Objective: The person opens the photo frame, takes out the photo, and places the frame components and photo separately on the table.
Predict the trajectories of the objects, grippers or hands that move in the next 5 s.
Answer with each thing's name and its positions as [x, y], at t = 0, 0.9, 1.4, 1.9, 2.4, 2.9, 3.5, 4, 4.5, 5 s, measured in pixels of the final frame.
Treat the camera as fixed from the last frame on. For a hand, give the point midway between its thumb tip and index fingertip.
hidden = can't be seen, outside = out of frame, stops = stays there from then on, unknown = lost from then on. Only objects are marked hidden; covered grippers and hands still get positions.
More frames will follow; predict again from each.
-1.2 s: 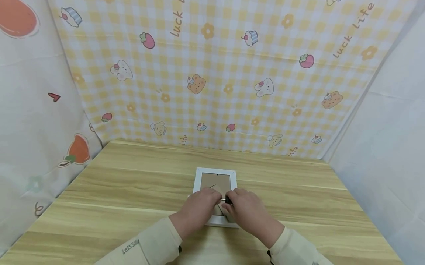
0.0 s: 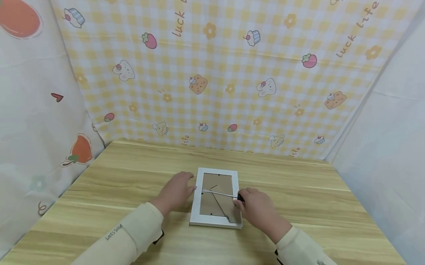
white photo frame: [216, 197] [216, 196] [216, 196] [216, 196] [217, 196] [216, 196] [216, 196] [216, 196] [216, 199] [208, 207]
screwdriver with black and yellow handle: [236, 197] [238, 196] [237, 197] [236, 197] [232, 195] [232, 193] [227, 188] [218, 184] [212, 174] [201, 167]
left hand: [191, 183] [192, 192] [194, 195] stops
right hand: [235, 202] [236, 201] [237, 203] [236, 203] [233, 202] [232, 200] [230, 192] [227, 184] [211, 181] [198, 185]

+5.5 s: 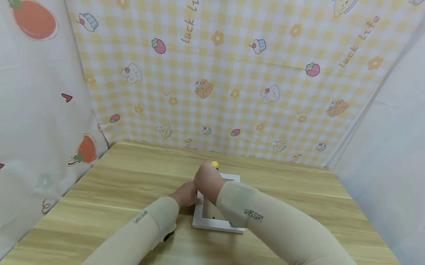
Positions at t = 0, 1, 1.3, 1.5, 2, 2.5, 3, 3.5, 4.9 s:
white photo frame: [212, 209] [219, 200] [219, 201] [219, 200] [219, 200] [220, 200] [221, 200] [221, 201] [223, 205]
screwdriver with black and yellow handle: [212, 170] [238, 186] [243, 190] [245, 194] [242, 201] [240, 200] [239, 197] [239, 196] [241, 193]
left hand: [200, 199] [198, 201] [197, 201] [197, 202] [195, 205] [195, 209] [196, 211] [198, 213] [205, 221]
right hand: [209, 186] [237, 195] [241, 197] [244, 202] [242, 210] [240, 209] [240, 206] [240, 204] [240, 201]

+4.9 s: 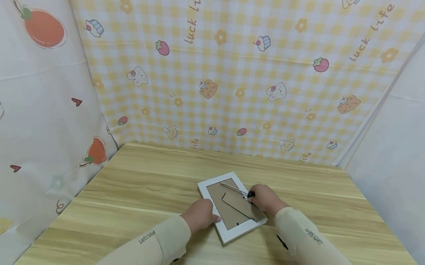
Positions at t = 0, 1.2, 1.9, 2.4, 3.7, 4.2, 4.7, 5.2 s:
screwdriver with black and yellow handle: [248, 194] [261, 203] [263, 212] [263, 213] [262, 212] [262, 210] [263, 208] [263, 206]
left hand: [211, 221] [189, 190] [196, 188] [198, 190] [196, 191] [195, 192] [194, 194] [192, 196]
right hand: [247, 201] [261, 210] [263, 219] [262, 221] [261, 220] [261, 217] [261, 215] [262, 214]

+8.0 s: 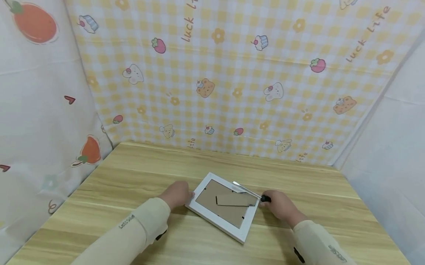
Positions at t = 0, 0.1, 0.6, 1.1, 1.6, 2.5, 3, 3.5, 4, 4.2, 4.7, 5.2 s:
screwdriver with black and yellow handle: [261, 197] [262, 199] [258, 209] [254, 210] [254, 209] [254, 204] [253, 201] [252, 198] stops
left hand: [187, 197] [187, 195] [192, 189] [195, 189] [195, 191] [192, 194] [191, 196] [190, 199] [190, 201] stops
right hand: [259, 205] [260, 207] [257, 217] [253, 218] [253, 218] [254, 213] [253, 210] [252, 207] [251, 205] stops

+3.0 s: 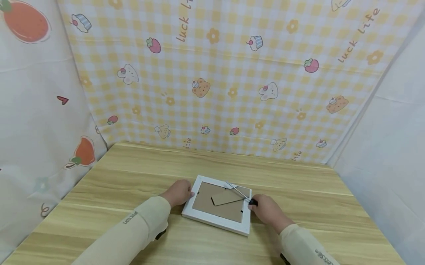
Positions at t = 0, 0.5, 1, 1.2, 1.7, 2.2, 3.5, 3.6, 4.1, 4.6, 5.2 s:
screwdriver with black and yellow handle: [250, 200] [249, 197] [248, 195] [247, 195] [248, 194] [247, 194] [235, 199] [233, 200] [228, 198] [226, 197] [226, 194]
right hand: [249, 209] [249, 206] [247, 204] [247, 203] [247, 203] [247, 203] [235, 208] [233, 208] [229, 207] [228, 205] [228, 201]

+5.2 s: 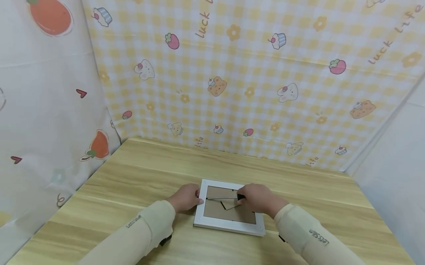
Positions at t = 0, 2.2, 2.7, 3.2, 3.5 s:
white photo frame: [230, 205] [212, 220] [229, 207] stops
screwdriver with black and yellow handle: [238, 197] [203, 167] [221, 184] [242, 196] [252, 200]
right hand: [240, 204] [198, 186] [222, 186] [243, 204] [250, 208]

